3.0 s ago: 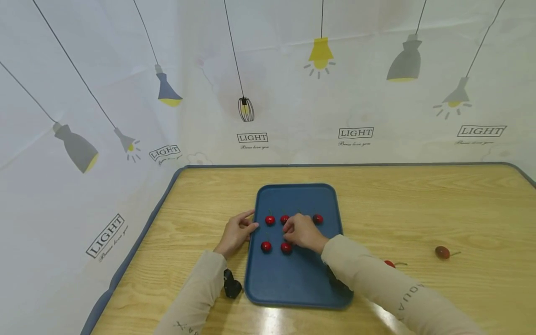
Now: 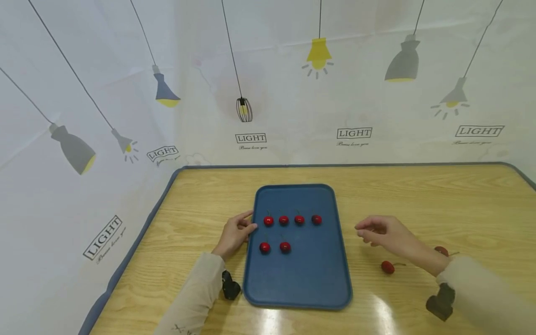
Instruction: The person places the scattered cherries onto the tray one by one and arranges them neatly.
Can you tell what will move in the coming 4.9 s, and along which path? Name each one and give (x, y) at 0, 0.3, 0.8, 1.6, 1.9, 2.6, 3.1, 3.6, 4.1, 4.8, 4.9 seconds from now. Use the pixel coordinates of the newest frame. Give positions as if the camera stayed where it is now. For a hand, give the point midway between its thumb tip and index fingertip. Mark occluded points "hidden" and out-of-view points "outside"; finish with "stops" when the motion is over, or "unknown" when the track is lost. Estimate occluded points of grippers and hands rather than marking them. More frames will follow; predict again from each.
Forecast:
red cherry with stem: (441, 251) (441, 251) (441, 251) (440, 252) (439, 252) (421, 246) (417, 243) (413, 238) stops
right hand: (353, 227) (387, 225) (425, 227) (436, 245) (434, 247) (420, 242) (417, 233) (409, 226) (406, 219) stops

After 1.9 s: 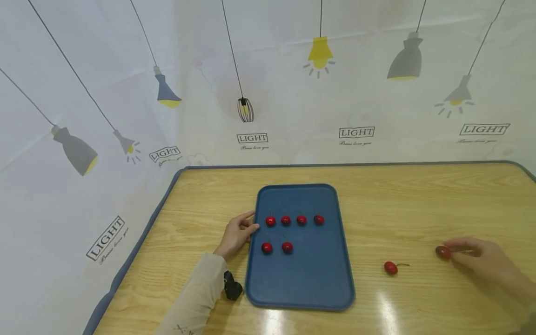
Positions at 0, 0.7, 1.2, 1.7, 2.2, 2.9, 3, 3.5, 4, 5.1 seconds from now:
red cherry with stem: (443, 252) (425, 247) (421, 243) (417, 238) (413, 237) (414, 237) (416, 237) (407, 233) (380, 232) (314, 243)
right hand: (439, 247) (423, 242) (420, 233) (413, 226) (409, 219) (407, 220) (407, 220) (402, 217) (373, 215) (309, 227)

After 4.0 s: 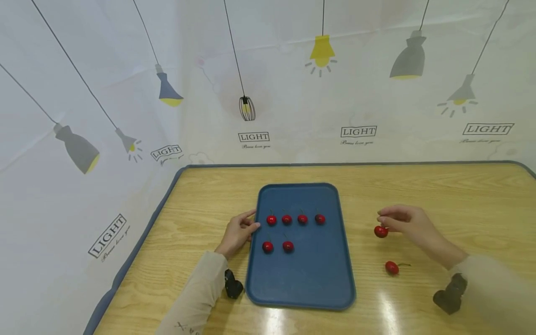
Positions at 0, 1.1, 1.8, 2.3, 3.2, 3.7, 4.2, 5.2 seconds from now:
red cherry with stem: (381, 232) (315, 242) (306, 245) stops
right hand: (374, 214) (310, 227) (301, 230) (302, 232) (303, 232) (303, 231) (303, 231) (308, 231)

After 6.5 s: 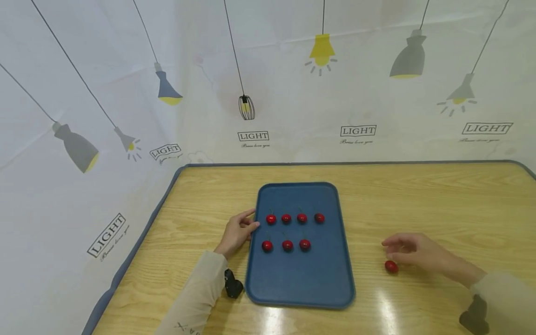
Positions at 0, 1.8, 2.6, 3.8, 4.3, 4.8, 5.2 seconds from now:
red cherry with stem: (391, 266) (402, 279) (403, 279) (404, 279) (396, 272) (387, 263) (370, 249)
right hand: (381, 245) (382, 256) (400, 261) (379, 262) (373, 255) (368, 244) (361, 231)

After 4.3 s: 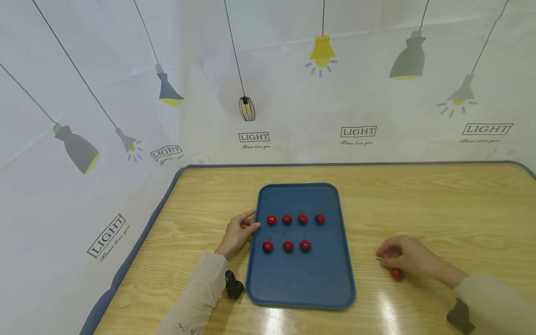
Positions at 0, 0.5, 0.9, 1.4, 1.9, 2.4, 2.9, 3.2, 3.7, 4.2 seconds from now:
red cherry with stem: (396, 273) (387, 264) (370, 249) (345, 248) (330, 244) (324, 246) stops
right hand: (373, 256) (368, 244) (361, 232) (339, 227) (325, 224) (320, 227) stops

